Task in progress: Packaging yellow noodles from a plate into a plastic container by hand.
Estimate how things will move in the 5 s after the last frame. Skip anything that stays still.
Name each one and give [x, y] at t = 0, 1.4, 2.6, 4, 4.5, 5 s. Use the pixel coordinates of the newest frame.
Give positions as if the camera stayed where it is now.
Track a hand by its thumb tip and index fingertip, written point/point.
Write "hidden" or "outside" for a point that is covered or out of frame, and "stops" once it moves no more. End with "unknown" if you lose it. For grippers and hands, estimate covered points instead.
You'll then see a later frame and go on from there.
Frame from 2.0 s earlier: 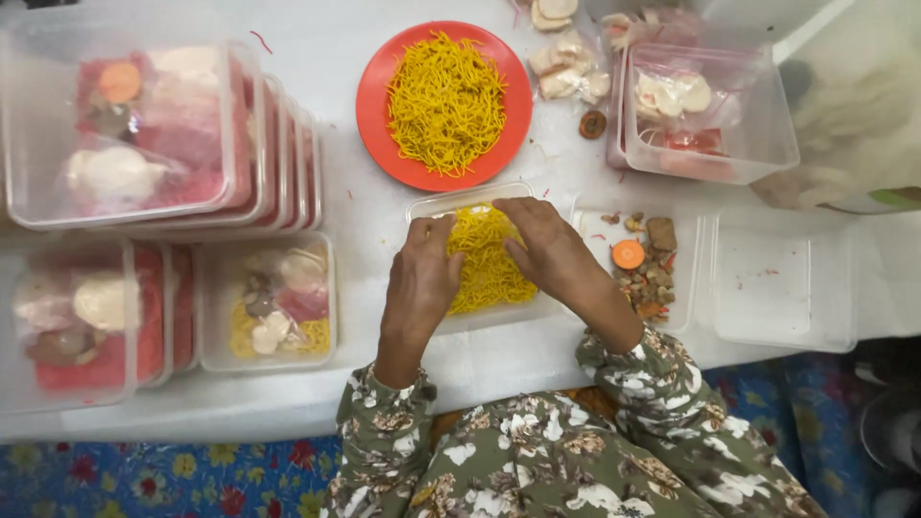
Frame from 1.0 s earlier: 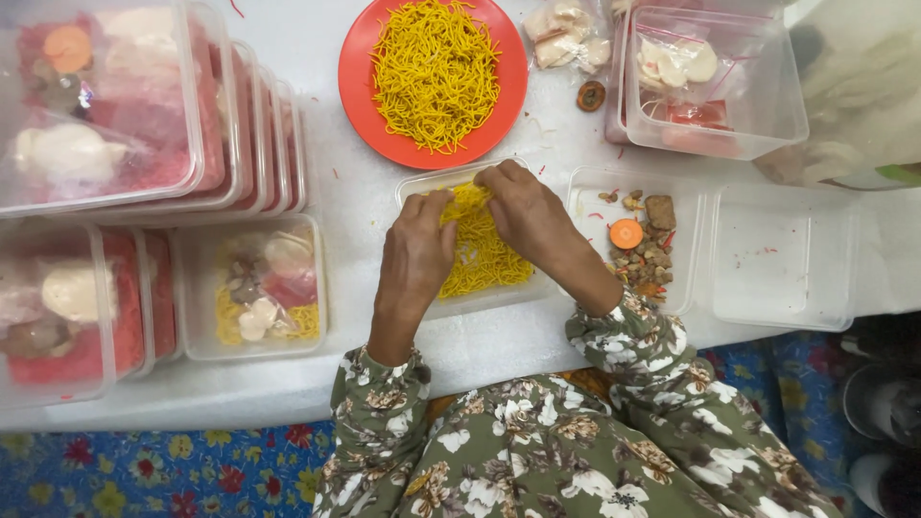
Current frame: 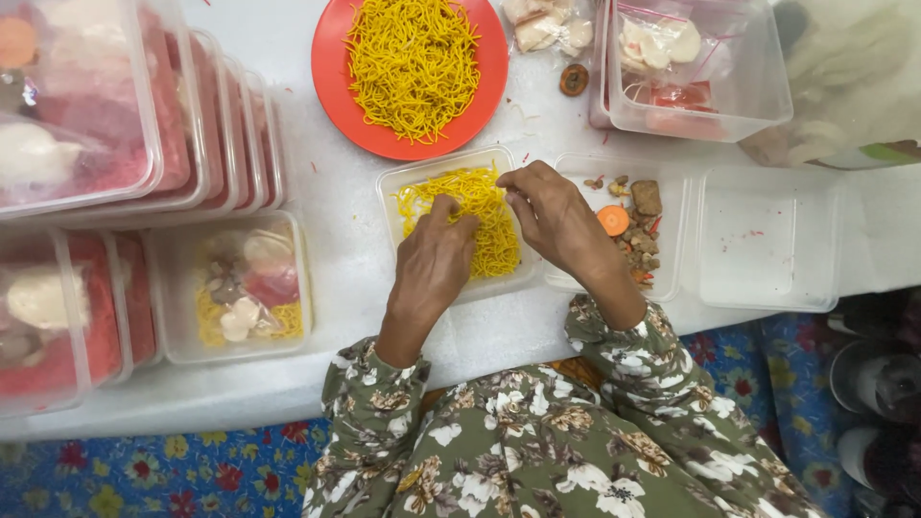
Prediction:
portion of yellow noodles: [469, 216] [451, 237] [453, 231] [456, 214] stops
left hand: [467, 240]/[475, 229] [418, 234]/[436, 194] [431, 246]/[432, 213] [435, 226]/[444, 201] [426, 233]/[435, 204] [440, 237]/[441, 204]
right hand: [511, 198]/[501, 184] [467, 224]/[450, 193] [483, 233]/[472, 206] [475, 221]/[451, 199] [481, 237]/[457, 191] [483, 244]/[457, 195]

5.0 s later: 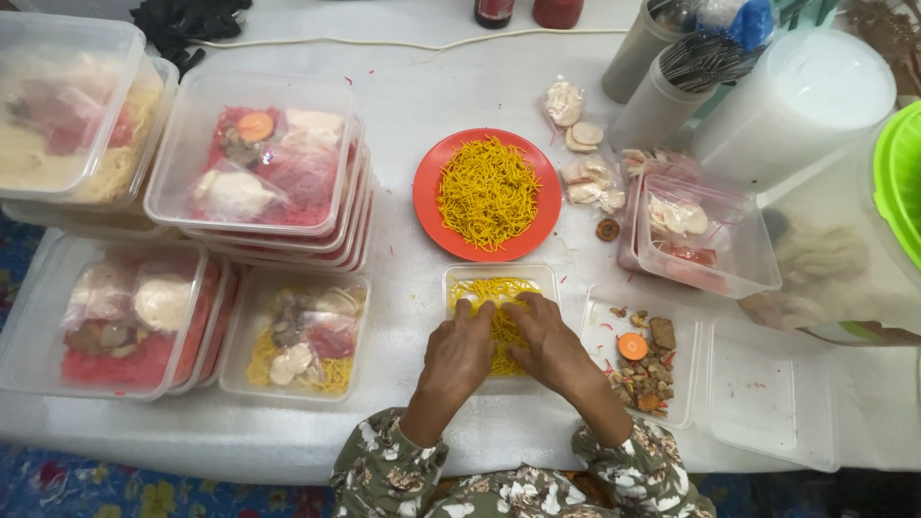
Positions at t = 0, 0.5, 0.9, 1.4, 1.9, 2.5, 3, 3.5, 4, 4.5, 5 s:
left hand: [483, 341]/[488, 314] [493, 331]/[497, 311] [490, 334]/[496, 316] [486, 340]/[488, 314] [482, 325]/[490, 306] [482, 323]/[490, 304] [486, 325]/[490, 304] [480, 339]/[477, 303] [483, 330]/[482, 296] [480, 326]/[485, 312] [481, 324]/[482, 306]
right hand: [516, 353]/[503, 310] [516, 335]/[509, 302] [523, 333]/[513, 311] [517, 333]/[509, 307] [510, 328]/[501, 305] [510, 324]/[503, 305] [513, 326]/[506, 307] [521, 345]/[515, 298] [521, 334]/[513, 292] [519, 328]/[510, 300] [526, 313]/[514, 291]

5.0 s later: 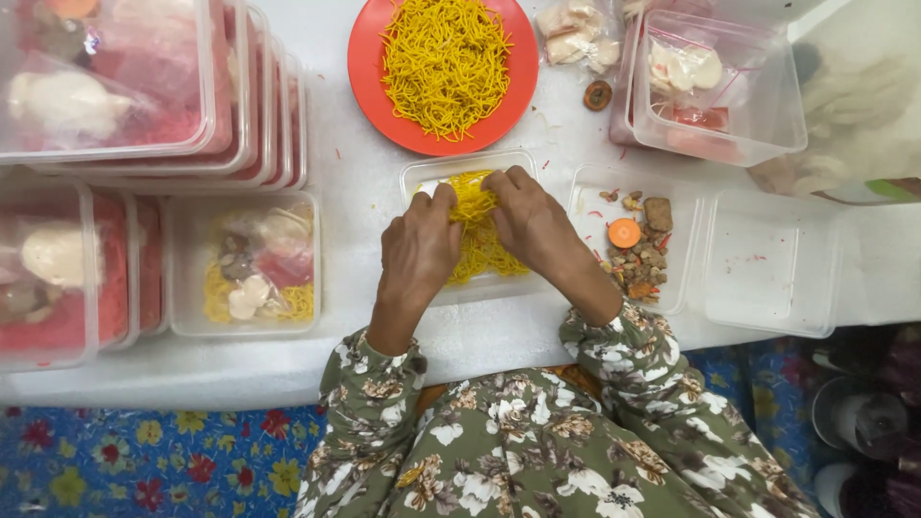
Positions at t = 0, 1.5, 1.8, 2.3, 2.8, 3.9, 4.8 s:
left hand: [450, 229]/[449, 207] [443, 243]/[448, 212] [434, 221]/[436, 195] [433, 233]/[435, 225] [441, 229]/[447, 207] [438, 238]/[440, 210] [439, 219]/[442, 186]
right hand: [503, 211]/[486, 184] [492, 236]/[471, 195] [495, 210]/[475, 178] [494, 213]/[483, 187] [492, 221]/[471, 194] [493, 238]/[469, 204] [510, 209]/[494, 183]

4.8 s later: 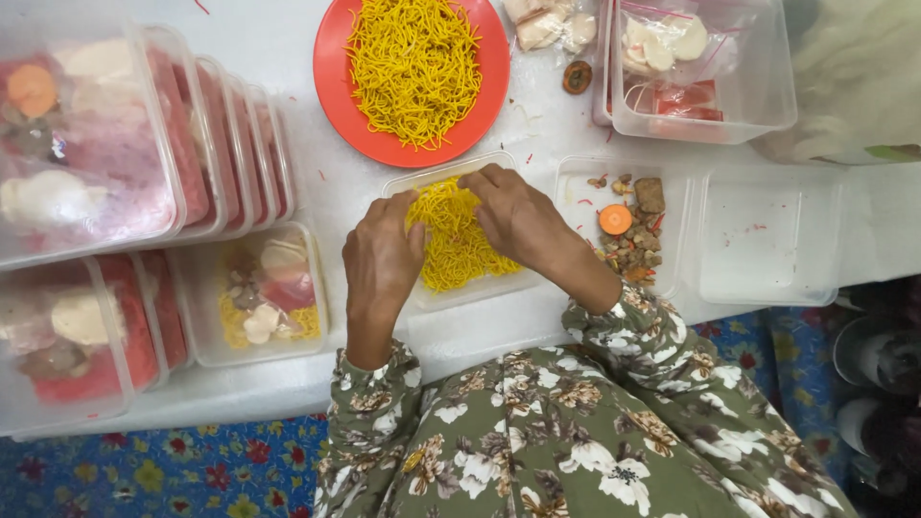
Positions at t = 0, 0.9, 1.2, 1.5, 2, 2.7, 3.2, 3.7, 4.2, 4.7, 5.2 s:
left hand: [415, 228]/[414, 195] [427, 251]/[431, 222] [443, 246]/[457, 219] [468, 249]/[478, 211] [419, 243]/[427, 221] [430, 251]/[431, 226] [416, 242]/[420, 223] [415, 250]/[419, 226] [413, 254]/[410, 230] [413, 252]/[420, 233] [424, 254]/[430, 228]
right hand: [485, 211]/[466, 186] [484, 191]/[467, 176] [499, 183]/[480, 172] [495, 188]/[478, 179] [483, 221]/[465, 212] [483, 243]/[465, 212] [476, 239]/[456, 212] [472, 241]/[456, 212] [479, 240]/[459, 206] [473, 239]/[452, 219] [477, 238]/[455, 213]

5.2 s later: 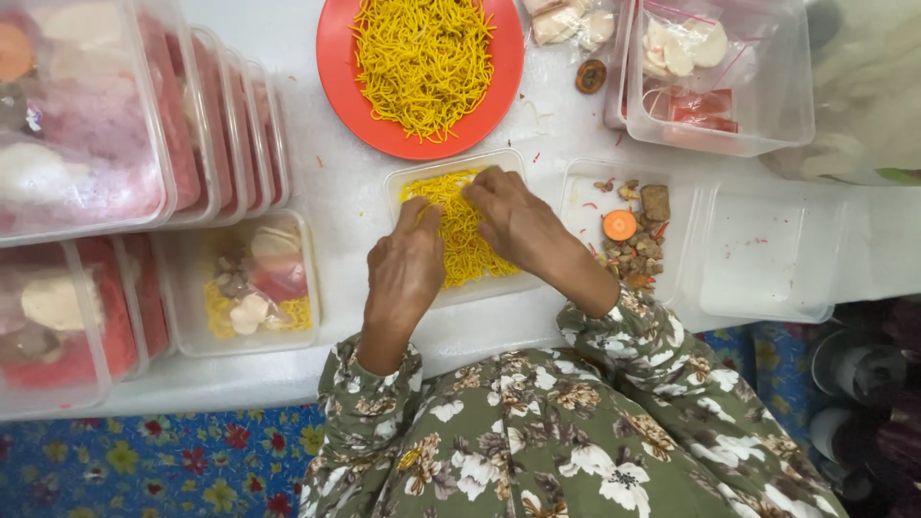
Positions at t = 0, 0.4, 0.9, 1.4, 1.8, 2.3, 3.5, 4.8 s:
left hand: [432, 238]/[439, 211] [434, 243]/[444, 212] [443, 234]/[459, 201] [441, 239]/[465, 219] [458, 249]/[484, 229] [419, 249]/[432, 211] [435, 250]/[443, 242] [436, 249]/[434, 219]
right hand: [487, 225]/[466, 196] [490, 223]/[468, 198] [500, 204]/[475, 189] [506, 205]/[481, 194] [505, 196]/[489, 188] [481, 216]/[469, 207] [487, 230]/[470, 212] [482, 249]/[461, 214]

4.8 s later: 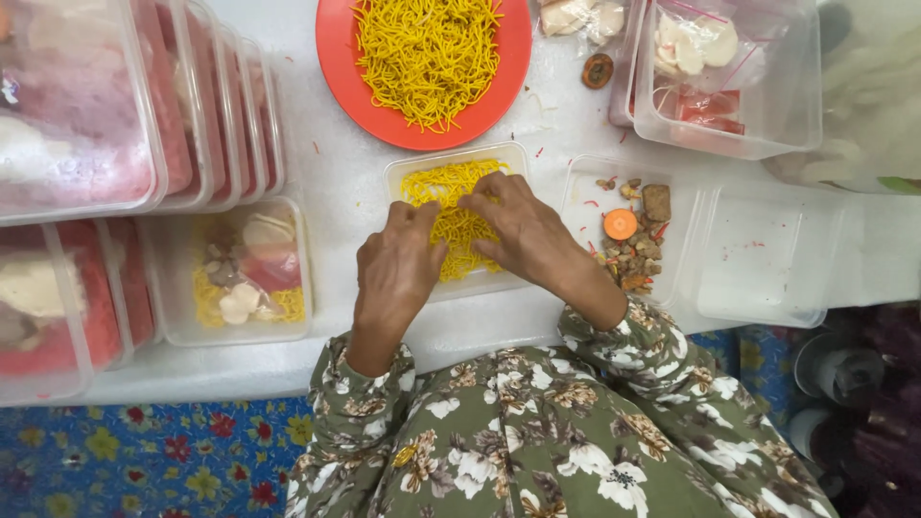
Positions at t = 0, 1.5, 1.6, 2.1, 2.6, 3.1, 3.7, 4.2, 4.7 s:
left hand: [436, 243]/[436, 212] [438, 223]/[429, 193] [433, 237]/[427, 206] [444, 244]/[437, 209] [437, 250]/[428, 216] [448, 237]/[442, 206] [437, 250]/[441, 237] [445, 243]/[447, 220] [451, 249]/[454, 232]
right hand: [483, 244]/[464, 208] [481, 226]/[470, 191] [481, 238]/[470, 198] [484, 247]/[469, 211] [493, 248]/[483, 202] [478, 254]/[469, 219] [488, 254]/[470, 223] [483, 243]/[472, 214] [484, 219]/[458, 208]

